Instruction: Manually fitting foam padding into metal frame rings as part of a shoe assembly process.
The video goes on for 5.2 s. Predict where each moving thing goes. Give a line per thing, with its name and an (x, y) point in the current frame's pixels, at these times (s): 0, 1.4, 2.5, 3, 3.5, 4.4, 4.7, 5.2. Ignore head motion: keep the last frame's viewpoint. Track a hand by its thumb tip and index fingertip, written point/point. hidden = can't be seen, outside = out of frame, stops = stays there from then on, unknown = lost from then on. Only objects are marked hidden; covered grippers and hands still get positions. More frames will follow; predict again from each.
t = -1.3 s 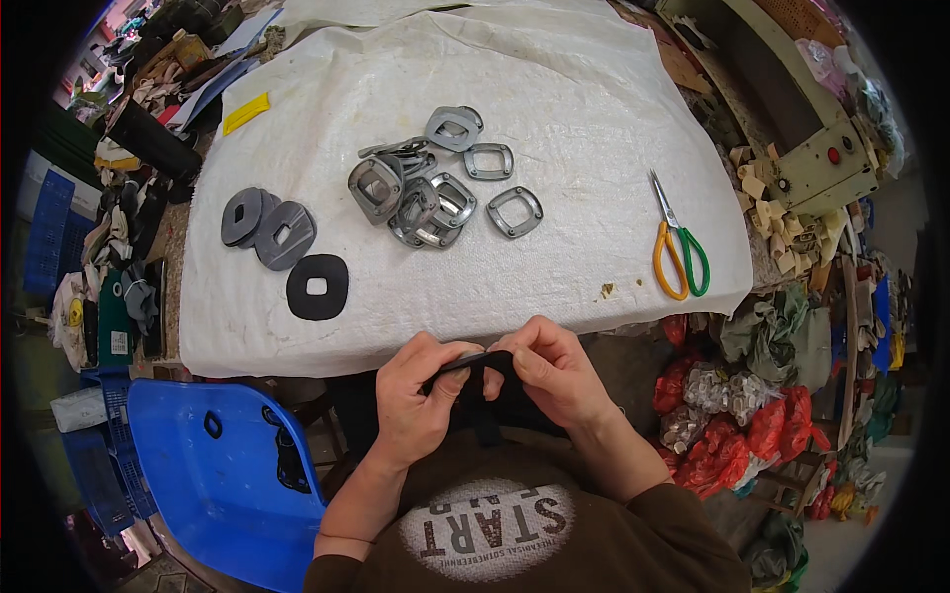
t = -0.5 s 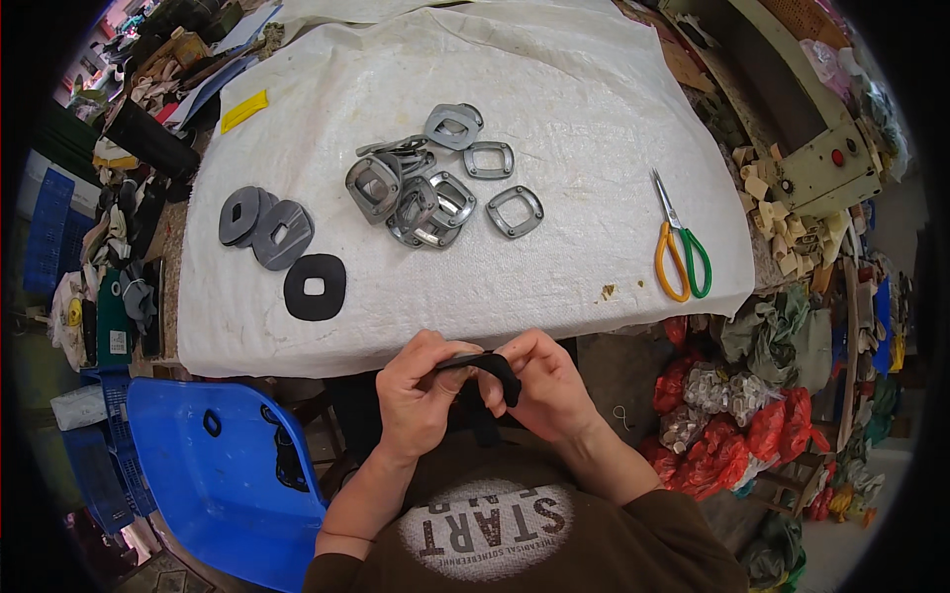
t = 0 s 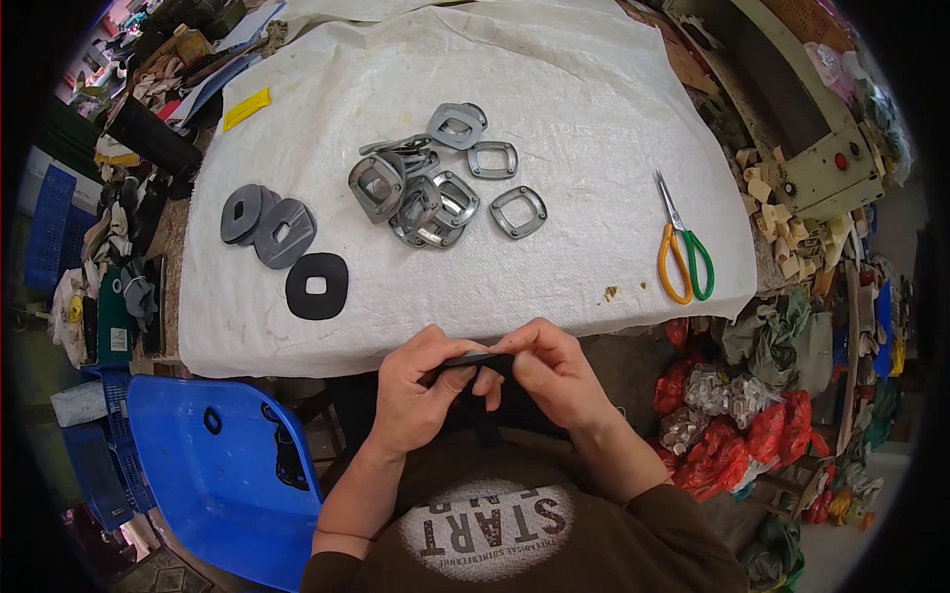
black fabric-covered metal frame ring: (472, 366) (477, 362) (478, 389) (473, 371) (484, 385) (478, 373) stops
left hand: (478, 366)/(483, 348) (462, 361)/(458, 331) (480, 388)/(478, 372) (471, 370)/(469, 361) (485, 379)/(483, 364) stops
right hand: (525, 349)/(503, 355) (522, 353)/(512, 350) (523, 383)/(506, 390) (521, 357)/(505, 358) (516, 359)/(498, 368) (521, 348)/(516, 359) (526, 345)/(519, 355) (516, 353)/(514, 360)

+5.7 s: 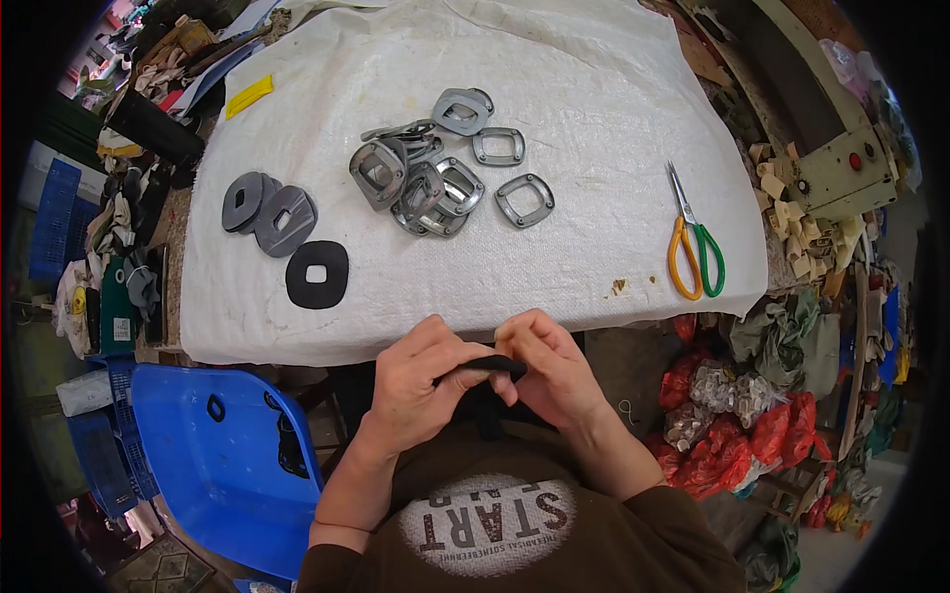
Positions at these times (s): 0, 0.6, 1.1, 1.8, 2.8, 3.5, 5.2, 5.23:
black fabric-covered metal frame ring: (481, 368) (470, 360) (470, 367) (470, 366) (467, 360) (473, 347) (492, 375) (493, 371)
left hand: (487, 373)/(490, 352) (464, 354)/(465, 348) (476, 363)/(472, 354) (481, 365)/(481, 353) (477, 359)/(478, 351) (458, 342)/(456, 345) (492, 368)/(487, 356) (490, 366)/(487, 353)
right hand: (519, 339)/(507, 339) (519, 357)/(495, 338) (513, 358)/(510, 365) (512, 364)/(507, 370) (503, 363)/(498, 349) (520, 345)/(508, 324) (537, 361)/(523, 366) (538, 357)/(523, 363)

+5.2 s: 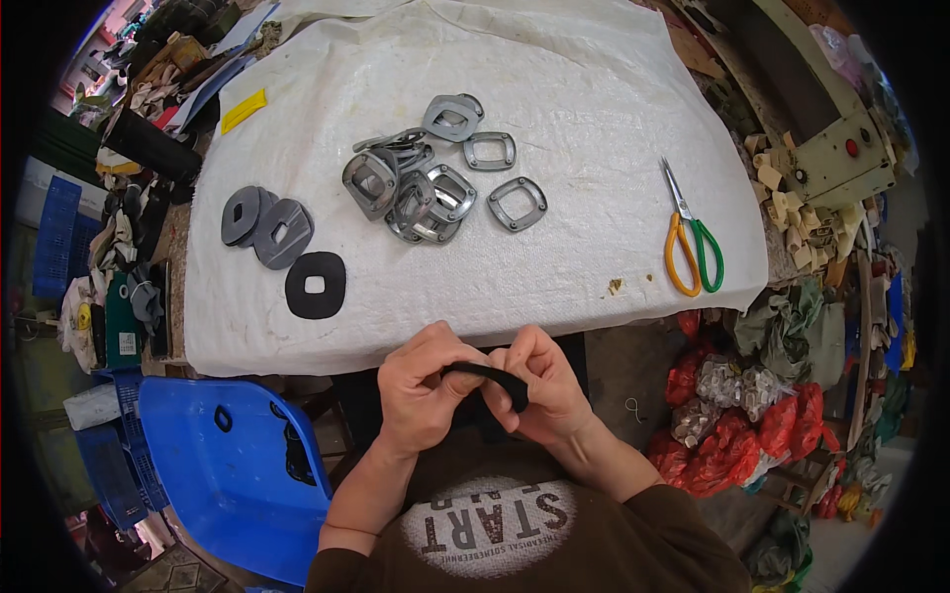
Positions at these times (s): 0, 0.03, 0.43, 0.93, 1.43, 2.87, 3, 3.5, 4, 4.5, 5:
black fabric-covered metal frame ring: (487, 380) (487, 376) (473, 364) (473, 369) (478, 375) (476, 352) (483, 340) (474, 359) (476, 375) (485, 387) (479, 374)
left hand: (486, 372)/(482, 360) (484, 370)/(481, 358) (472, 361)/(468, 350) (476, 365)/(471, 353) (489, 375)/(485, 357) (488, 357)/(480, 339) (492, 336)/(484, 316) (466, 350)/(468, 346) (465, 363)/(472, 358) (475, 374)/(483, 369) (469, 367)/(477, 363)
right hand: (530, 364)/(517, 369) (531, 360)/(518, 366) (522, 361)/(513, 359) (518, 354)/(511, 365) (521, 356)/(503, 353) (501, 347)/(497, 343) (514, 331)/(504, 326) (515, 344)/(504, 339) (523, 356)/(517, 361) (523, 365)/(499, 357) (520, 352)/(519, 363)

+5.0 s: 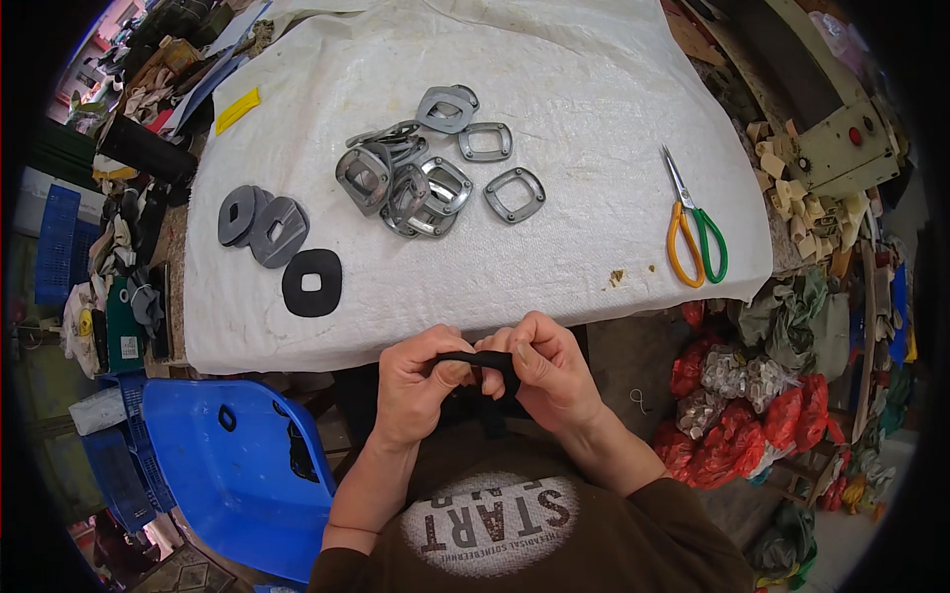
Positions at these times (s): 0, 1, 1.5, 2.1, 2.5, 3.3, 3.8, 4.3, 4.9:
left hand: (466, 363)/(475, 359) (470, 362)/(479, 352) (488, 374)/(482, 357) (486, 375)/(478, 360) (494, 378)/(487, 362) (497, 366)/(486, 349) (477, 367)/(470, 349) (484, 360)/(485, 340) (490, 358)/(487, 344)
right hand: (518, 348)/(518, 358) (524, 354)/(514, 356) (512, 343)/(507, 348) (515, 355)/(513, 356) (505, 354)/(506, 346) (506, 366)/(492, 353) (507, 366)/(505, 341) (516, 355)/(507, 342) (514, 348)/(507, 343)

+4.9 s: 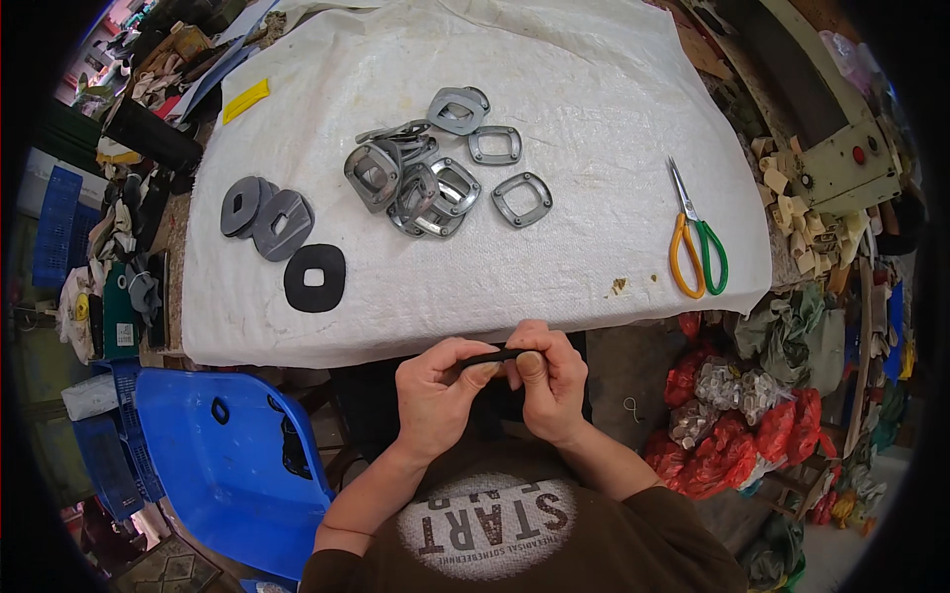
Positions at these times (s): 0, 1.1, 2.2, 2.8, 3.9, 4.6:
black fabric-covered metal frame ring: (493, 360) (493, 368) (502, 347) (492, 354) (502, 381) (483, 352)
left hand: (493, 360)/(491, 346) (498, 367)/(490, 354) (481, 368)/(480, 330) (469, 346)/(488, 362) (485, 344)/(495, 382) (465, 345)/(488, 349)
right hand: (518, 351)/(511, 346) (523, 367)/(515, 352) (530, 343)/(528, 296) (517, 338)/(512, 345) (512, 353)/(505, 369) (519, 335)/(501, 347)

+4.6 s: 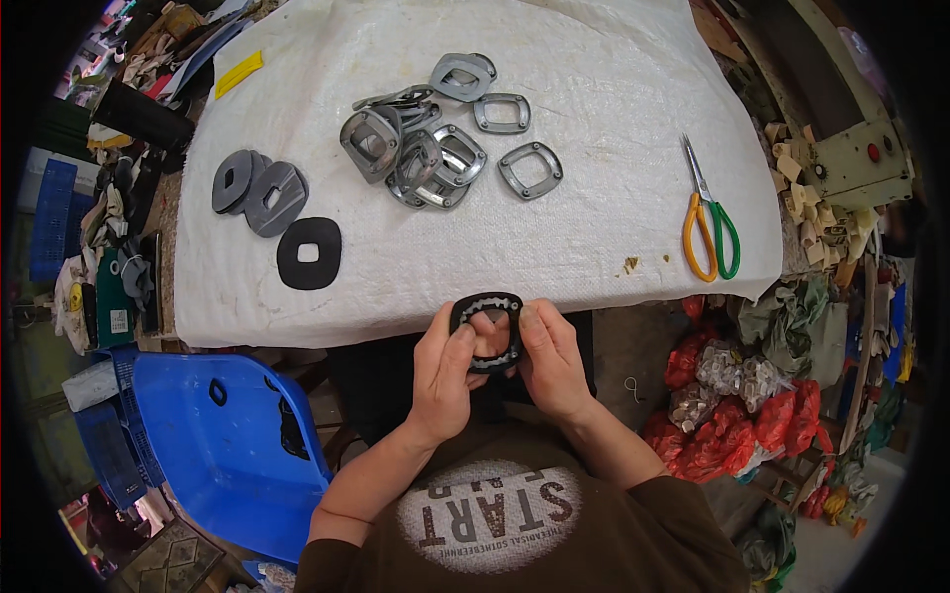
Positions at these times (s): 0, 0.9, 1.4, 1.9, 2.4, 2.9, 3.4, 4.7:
black fabric-covered metal frame ring: (487, 332) (480, 319) (481, 311) (496, 318) (483, 332) (302, 366) hidden hidden
black foam pad with square hole: (309, 254) (309, 254) (309, 254) (309, 254) (309, 254) (309, 254) (309, 254) (470, 250)
silver square metal frame ring: (530, 170) (530, 170) (530, 170) (530, 170) (530, 170) (530, 170) (530, 170) (562, 215)
left hand: (469, 326)/(493, 329) (483, 340)/(482, 327) (486, 343)/(486, 318) (471, 326)/(489, 331) (453, 313)/(471, 344) (280, 364)/(297, 359) (258, 418)/(253, 412) (435, 305)/(443, 276)
right hand: (526, 315)/(506, 327) (501, 339)/(510, 275) (511, 325)/(510, 280) (527, 312)/(514, 284) (507, 326)/(496, 295) (504, 299)/(494, 272) (554, 217)/(554, 174) (563, 253)/(580, 203)

